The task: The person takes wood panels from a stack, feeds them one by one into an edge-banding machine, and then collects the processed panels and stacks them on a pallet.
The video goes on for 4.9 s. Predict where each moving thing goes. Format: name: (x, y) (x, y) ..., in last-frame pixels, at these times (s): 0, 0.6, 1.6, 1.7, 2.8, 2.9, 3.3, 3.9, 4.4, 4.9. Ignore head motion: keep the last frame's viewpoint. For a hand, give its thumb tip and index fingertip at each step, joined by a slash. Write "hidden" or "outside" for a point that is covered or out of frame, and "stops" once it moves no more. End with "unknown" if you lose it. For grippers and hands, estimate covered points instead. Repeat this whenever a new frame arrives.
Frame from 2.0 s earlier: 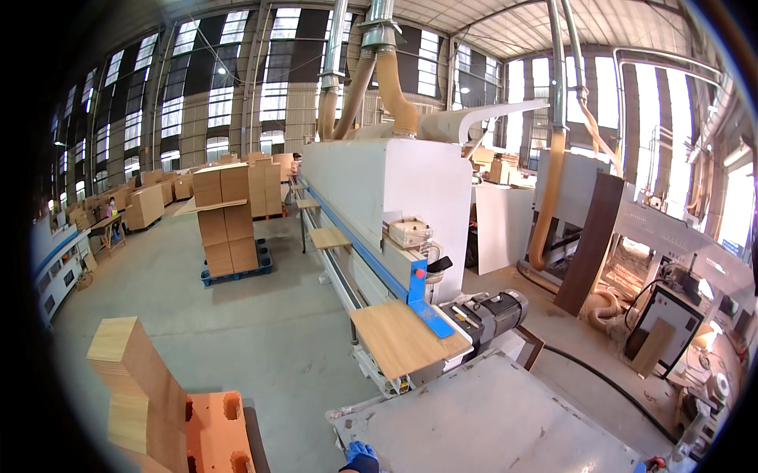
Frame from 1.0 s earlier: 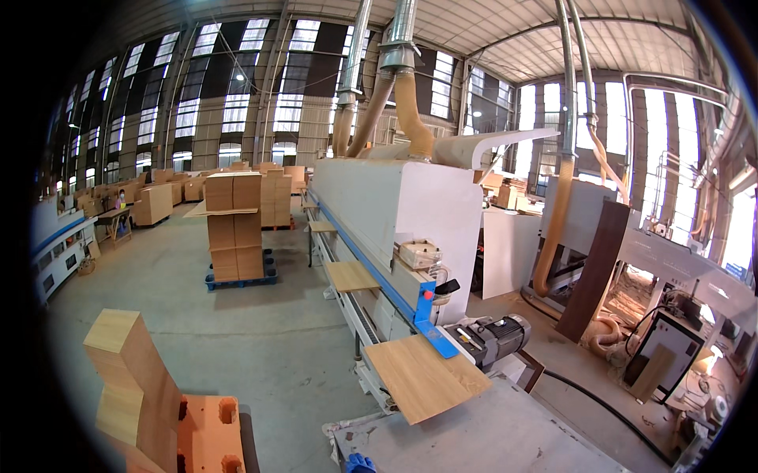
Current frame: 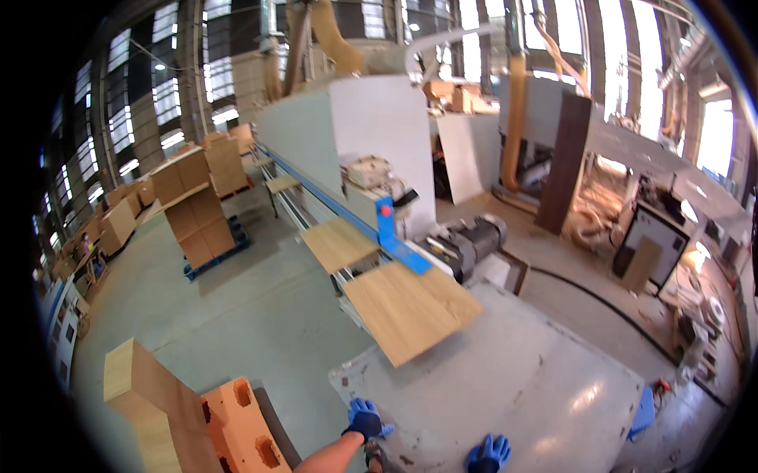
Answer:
stack of light wood panels: hidden hidden (458, 370) (458, 370) (458, 370) (458, 370) (458, 370) (458, 370) (471, 385) (475, 383)
right hand: (478, 439)/(491, 427) (481, 450)/(492, 441) (494, 460)/(508, 451) (493, 460)/(507, 451) (503, 417)/(485, 402) (521, 428)/(489, 392) outside (510, 443)/(516, 438) (509, 436)/(518, 433) (512, 413)/(521, 418)

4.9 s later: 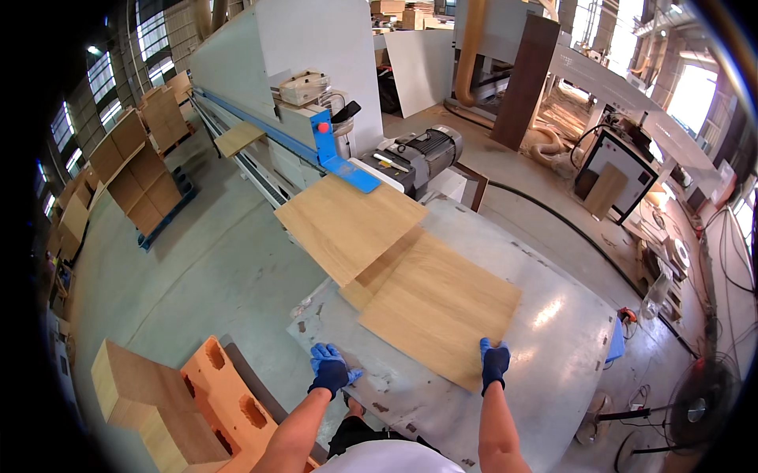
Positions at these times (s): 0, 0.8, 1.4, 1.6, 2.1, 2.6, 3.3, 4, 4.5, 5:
stack of light wood panels: (441, 310) (421, 300) (421, 300) (422, 301) (432, 311) (420, 292) (434, 301) (428, 292) (428, 313) (394, 403)
light wood panel: (238, 138) (238, 138) (238, 138) (238, 138) (238, 138) (238, 138) (308, 149) hidden hidden hidden
left hand: (360, 373)/(327, 346) (361, 372)/(328, 347) (363, 372)/(331, 346) (363, 371)/(330, 346) (362, 373)/(329, 347) (328, 339)/(324, 338) (339, 293)/(343, 290) (386, 278)/(368, 255) (377, 313)/(357, 304) (341, 433)/(331, 432)
right hand: (485, 340)/(494, 345) (463, 330)/(469, 338) (466, 328)/(469, 335) (467, 327)/(470, 335) (473, 319)/(471, 333) (475, 325)/(468, 331) (468, 334)/(469, 344) (477, 336)/(481, 336) (481, 334)/(487, 338) (453, 389)/(463, 377)

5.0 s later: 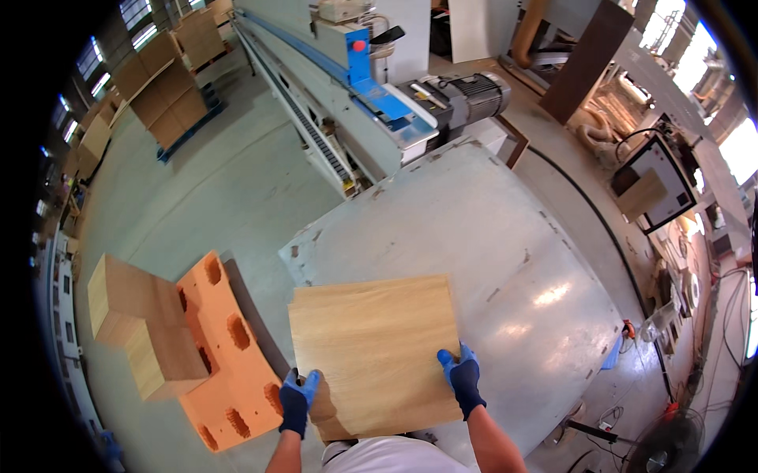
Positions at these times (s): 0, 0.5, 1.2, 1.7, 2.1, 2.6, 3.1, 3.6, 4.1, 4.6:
stack of light wood panels: (375, 355) (364, 370) (400, 355) (402, 357) (399, 355) (402, 351) (402, 354) (393, 356) (413, 328) (278, 429)
left hand: (314, 373)/(305, 370) (298, 372)/(301, 368) (290, 325)/(302, 306) (284, 349)/(275, 292) (267, 324)/(270, 291) (228, 289)/(267, 269) (294, 315)/(311, 296) (289, 310)/(306, 297) (298, 334)/(302, 329) (226, 439)/(244, 442)
right hand: (441, 353)/(455, 343) (426, 354)/(436, 338) (512, 359)/(517, 330) (499, 368)/(527, 329) (560, 371)/(557, 331) (561, 377)/(558, 330) (523, 387)/(545, 330) (505, 375)/(516, 333) (529, 356)/(524, 342) (337, 425)/(348, 417)

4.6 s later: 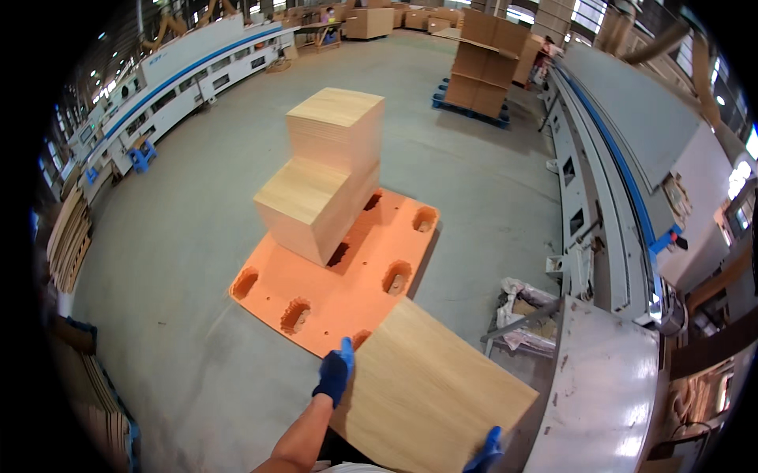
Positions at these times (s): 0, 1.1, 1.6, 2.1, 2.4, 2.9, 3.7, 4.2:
stack of light wood panels: (426, 390) (284, 188) (292, 199) (292, 204) (295, 201) (296, 188) (300, 188) (302, 185)
left hand: (343, 340)/(343, 358) (239, 190)/(236, 210) (247, 203)/(247, 210) (241, 204)/(249, 213) (243, 200)/(251, 207) (254, 188)/(255, 198) (255, 185)/(256, 196) (257, 179)/(259, 192)
right hand: (496, 430)/(490, 430) (334, 189)/(332, 196) (322, 228)/(322, 234) (319, 248)/(314, 246) (321, 249)/(314, 251) (318, 215)/(313, 223) (309, 211)/(310, 224) (310, 205)/(310, 220)

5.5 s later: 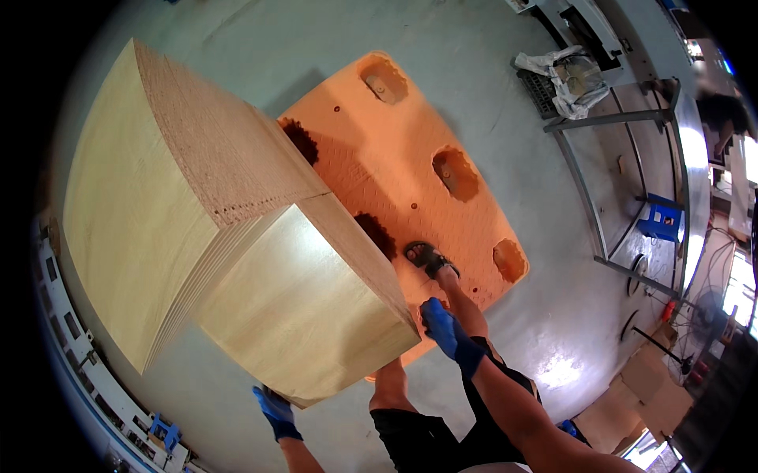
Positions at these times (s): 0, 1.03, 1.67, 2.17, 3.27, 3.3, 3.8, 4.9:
left hand: (257, 390)/(274, 377) (292, 421)/(308, 410) (327, 368)/(327, 359) (324, 350)/(323, 337) (573, 245)/(573, 251) (576, 241)/(577, 247) (631, 143)/(628, 140) (654, 154)/(641, 135)
right hand: (424, 306)/(413, 311) (405, 325)/(402, 327) (507, 344)/(501, 340) (497, 394)/(496, 394) (603, 337)/(595, 333) (604, 337)/(596, 333) (617, 303)/(610, 301) (671, 249)/(674, 257)

